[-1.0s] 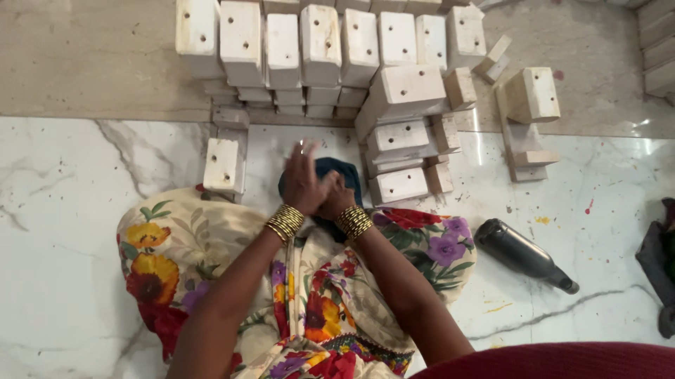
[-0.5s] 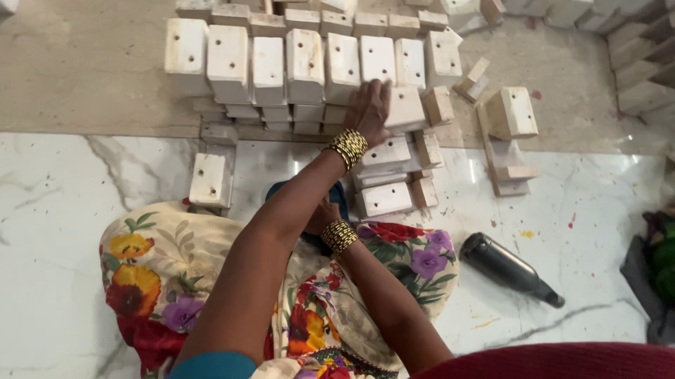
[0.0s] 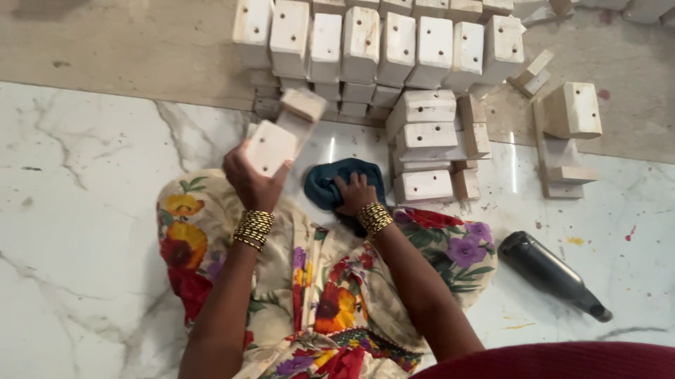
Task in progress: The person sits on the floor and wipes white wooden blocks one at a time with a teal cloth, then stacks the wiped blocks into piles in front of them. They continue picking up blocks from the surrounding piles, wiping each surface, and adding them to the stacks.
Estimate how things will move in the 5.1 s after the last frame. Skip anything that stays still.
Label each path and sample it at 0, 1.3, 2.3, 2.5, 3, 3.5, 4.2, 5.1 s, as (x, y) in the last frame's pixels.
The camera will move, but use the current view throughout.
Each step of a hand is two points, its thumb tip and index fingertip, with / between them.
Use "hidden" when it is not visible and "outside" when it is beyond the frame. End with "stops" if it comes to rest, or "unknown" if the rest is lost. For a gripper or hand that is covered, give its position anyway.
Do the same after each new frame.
white wooden block with two holes: (275, 142) (253, 139) (254, 140) (254, 140) (256, 142) (265, 143) stops
white wooden block with two holes: (432, 137) (432, 137) (432, 137) (432, 137) (416, 172) (303, 162) (306, 159) (299, 160)
left hand: (290, 161)/(250, 141) (261, 156)/(231, 137) (332, 154)/(304, 123) (328, 154)/(304, 128) (254, 142)/(236, 126) (257, 141)/(253, 130) stops
right hand: (337, 212)/(334, 177) (343, 215)/(340, 179) (346, 195)/(348, 167) (388, 150)/(440, 116) (393, 188)/(451, 141) (300, 193)/(296, 140) (321, 194)/(324, 148) (303, 193)/(305, 135)

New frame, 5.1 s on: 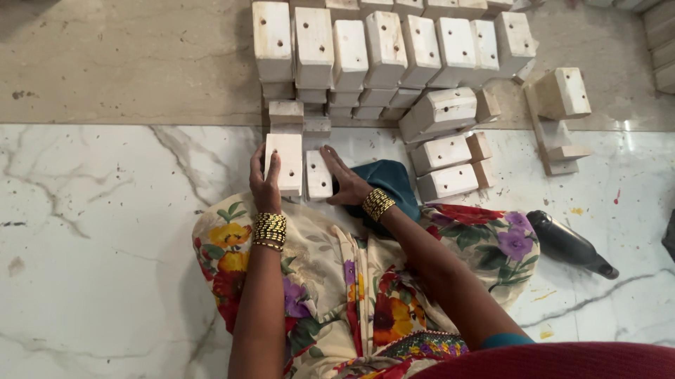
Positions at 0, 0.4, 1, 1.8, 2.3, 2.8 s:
white wooden block with two holes: (449, 108) (449, 108) (449, 108) (344, 162) (322, 155) (317, 156)
teal cloth: (384, 187) (384, 187) (384, 187) (384, 187) (384, 187) (381, 211)
left hand: (274, 156)/(267, 145) (271, 158)/(265, 146) (266, 157)/(261, 145) (270, 152)/(267, 141) (274, 152)/(272, 141) (251, 153)/(249, 141)
right hand: (325, 203)/(320, 144) (319, 203)/(319, 145) (358, 149)/(363, 114) (346, 201)/(360, 132) (324, 192)/(323, 127) (365, 222)/(361, 193)

